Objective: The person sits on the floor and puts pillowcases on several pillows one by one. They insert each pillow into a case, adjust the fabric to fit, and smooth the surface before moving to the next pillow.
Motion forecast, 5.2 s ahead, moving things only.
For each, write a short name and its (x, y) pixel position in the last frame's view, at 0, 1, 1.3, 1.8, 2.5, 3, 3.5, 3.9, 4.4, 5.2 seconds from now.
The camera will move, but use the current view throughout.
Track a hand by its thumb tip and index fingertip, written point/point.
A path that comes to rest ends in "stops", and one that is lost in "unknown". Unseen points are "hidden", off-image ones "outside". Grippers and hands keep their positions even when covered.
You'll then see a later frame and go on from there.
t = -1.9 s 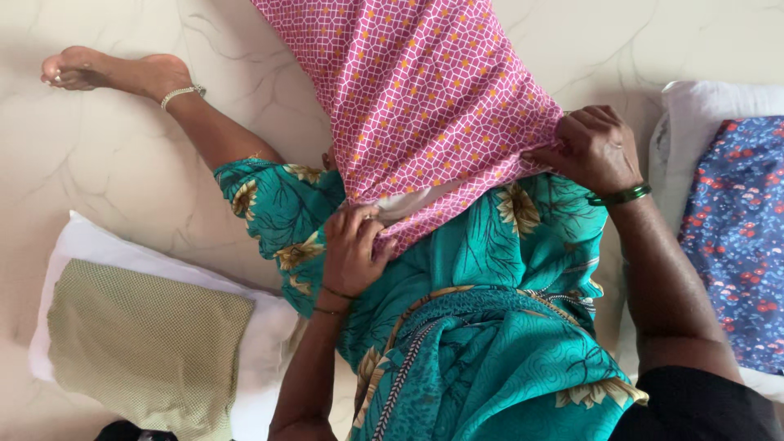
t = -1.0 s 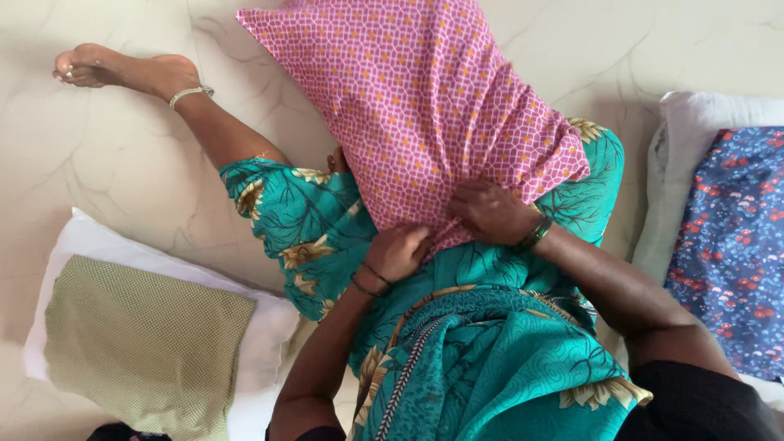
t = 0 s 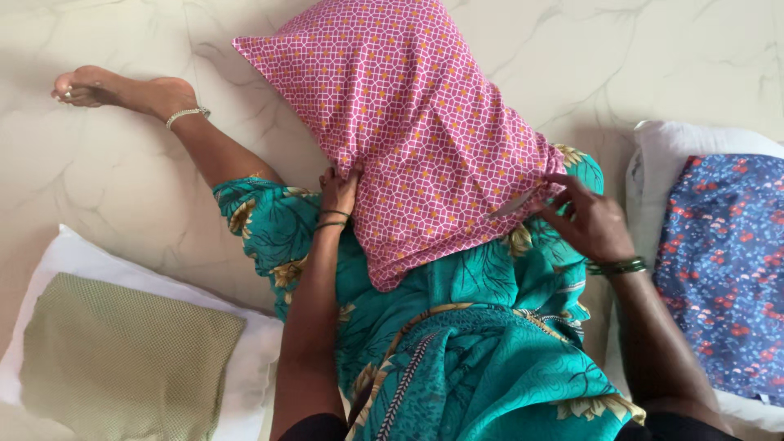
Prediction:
pillow in pink patterned case: (404, 129) (373, 8) (373, 8) (373, 8) (324, 5) (342, 34) (358, 58) (358, 58) (358, 58) (357, 65)
left hand: (361, 169)/(350, 164) (461, 234)/(430, 236) (469, 211)/(462, 188) (271, 125)/(269, 122) (204, 96)/(217, 105) (241, 43)/(217, 22) (330, 64)/(306, 29) (330, 54)/(304, 18) (278, 19)/(237, 7) outside
right hand: (537, 211)/(545, 179) (482, 105)/(498, 70) (479, 110)/(484, 86) (490, 26)/(513, 1) outside/(471, 27) outside (332, 61)/(338, 16) outside outside (433, 28)/outside

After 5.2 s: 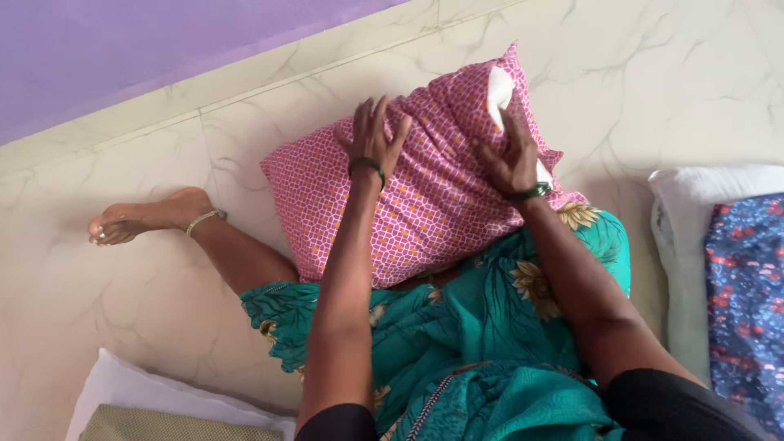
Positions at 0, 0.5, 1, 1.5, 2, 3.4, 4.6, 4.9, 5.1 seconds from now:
pillow in pink patterned case: (414, 181) (412, 191) (408, 189) (409, 187) (402, 157) (423, 138) (450, 143) (449, 143) (444, 145)
left hand: (408, 121)/(382, 98) (472, 143)/(441, 110) (479, 150)/(426, 114) (469, 119)/(424, 119) (407, 81)/(374, 104) (300, 226)/(309, 234) (334, 226)/(336, 242) (316, 222)/(320, 234) (311, 223)/(321, 235)
right hand: (476, 141)/(498, 109) (531, 140)/(555, 115) (527, 70)/(525, 62) (496, 107)/(508, 116) (543, 149)/(548, 140) (568, 141)/(567, 158) (605, 134)/(592, 153) (604, 133)/(597, 151) (600, 135)/(601, 153)

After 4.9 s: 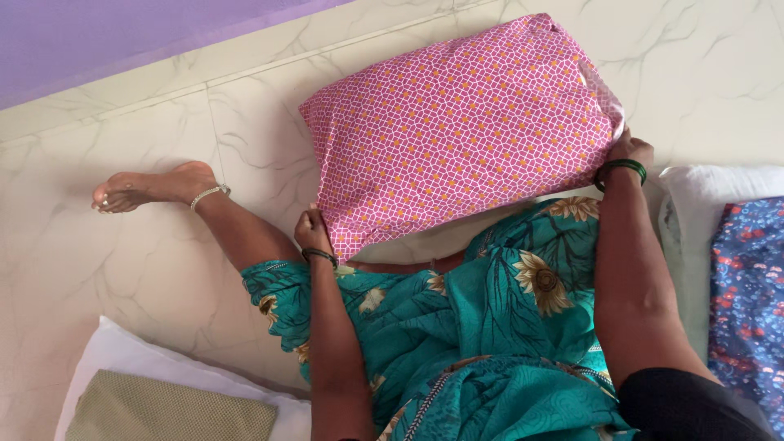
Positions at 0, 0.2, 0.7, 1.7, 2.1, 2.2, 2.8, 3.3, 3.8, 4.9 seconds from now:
pillow in pink patterned case: (459, 129) (454, 130) (452, 137) (454, 154) (454, 154) (454, 154) (454, 154) (462, 156) (444, 109) (430, 135)
left hand: (320, 204)/(323, 217) (314, 205)/(324, 217) (297, 205)/(291, 204) (365, 135)/(331, 119) (317, 143)/(287, 136) (383, 124)/(357, 107) (393, 98)/(352, 85) (332, 142)/(309, 155) (338, 114)/(322, 102) (369, 181)/(347, 175)
right hand: (621, 124)/(612, 142) (617, 125)/(616, 145) (608, 125)/(623, 125) (511, 99)/(538, 70) (513, 113)/(536, 85) (516, 114)/(540, 85) (520, 118)/(542, 88) (520, 117)/(541, 87) (566, 128)/(591, 104) (440, 138)/(447, 107)

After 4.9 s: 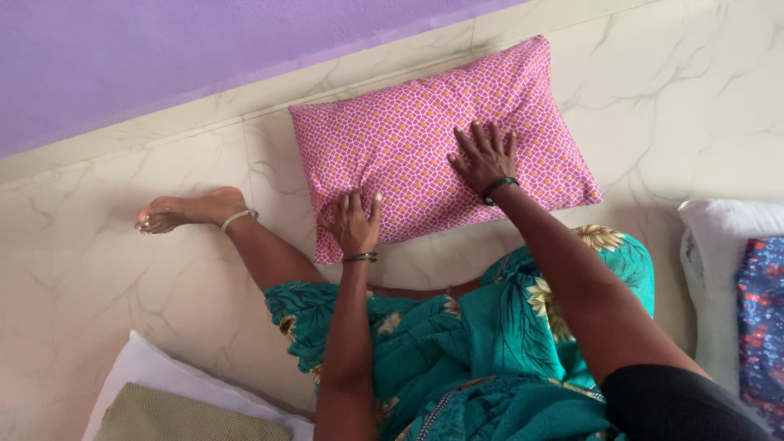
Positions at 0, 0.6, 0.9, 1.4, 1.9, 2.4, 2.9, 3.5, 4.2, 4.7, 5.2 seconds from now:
left hand: (379, 197)/(358, 191) (411, 184)/(383, 159) (406, 193)/(384, 167) (408, 191)/(385, 166) (445, 180)/(422, 155) (409, 139)/(378, 122) (313, 199)/(299, 201) (403, 202)/(369, 191) (386, 187)/(360, 168) stops
right hand: (449, 156)/(456, 127) (385, 222)/(389, 180) (401, 168)/(409, 133) (513, 109)/(542, 94) (490, 151)/(509, 125) (472, 174)/(482, 144) (469, 173)/(479, 143) (473, 176)/(483, 145) (471, 172)/(480, 143) (385, 200)/(378, 168) (547, 127)/(564, 117)

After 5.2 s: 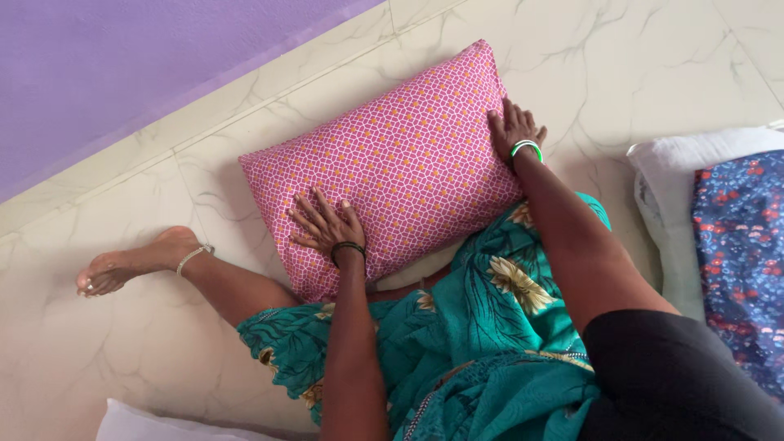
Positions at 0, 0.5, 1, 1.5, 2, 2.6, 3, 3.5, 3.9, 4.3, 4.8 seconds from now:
pillow in pink patterned case: (386, 174) (386, 174) (386, 174) (386, 174) (386, 174) (379, 173) (511, 114) outside outside (770, 242) (691, 326)
plain white pillow: (159, 429) (159, 429) (159, 429) (159, 429) (159, 429) (159, 429) (159, 429) (159, 429) (159, 429) (159, 429) outside
left hand: (345, 201)/(313, 187) (344, 200)/(313, 187) (319, 221)/(285, 218) (292, 238)/(300, 247) (280, 248)/(276, 250) (308, 254)/(282, 247) (300, 250)/(290, 243) (267, 254)/(261, 246) (99, 253)/(82, 269) (75, 263)/(59, 287) (74, 282)/(65, 299)
right hand: (490, 110)/(505, 96) (468, 160)/(498, 142) (496, 134)/(517, 131) (442, 155)/(459, 127) (424, 173)/(440, 139) (407, 211)/(389, 182) (495, 156)/(513, 113) (700, 213)/outside (738, 247)/outside (734, 236)/outside (487, 199)/(497, 164)

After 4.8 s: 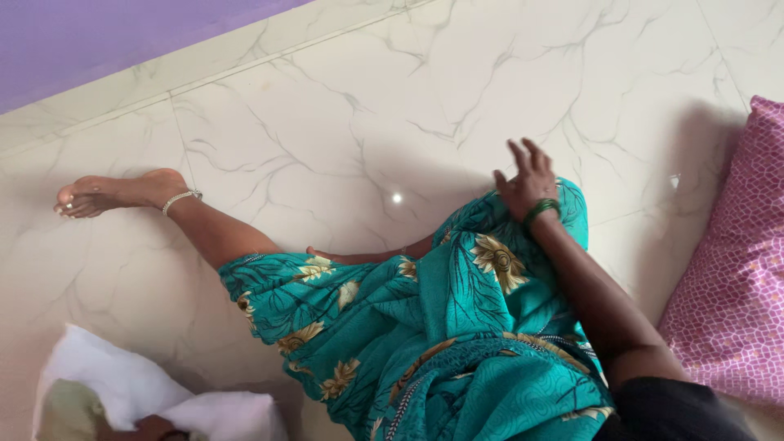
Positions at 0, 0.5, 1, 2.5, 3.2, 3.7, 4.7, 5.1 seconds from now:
plain white pillow: (153, 398) (397, 105) (467, 74) stops
green checked pillowcase: (76, 414) (303, 125) (466, 109) (394, 194) (397, 176) (445, 162) (441, 205) (458, 214)
left hand: (69, 194)/(57, 211) (340, 219)/(356, 201) (390, 227)/(395, 205) (401, 225)/(389, 199) (274, 215)/(260, 205) (208, 234)/(192, 221) (416, 225)/(404, 204) (421, 260)/(396, 233)
right hand: (500, 176)/(517, 143) (522, 153)/(527, 135) (537, 139)/(555, 140) (398, 274)/(396, 206) (528, 151)/(521, 124) (621, 120)/(629, 101) (463, 245)/(461, 235) (575, 204)/(582, 197)

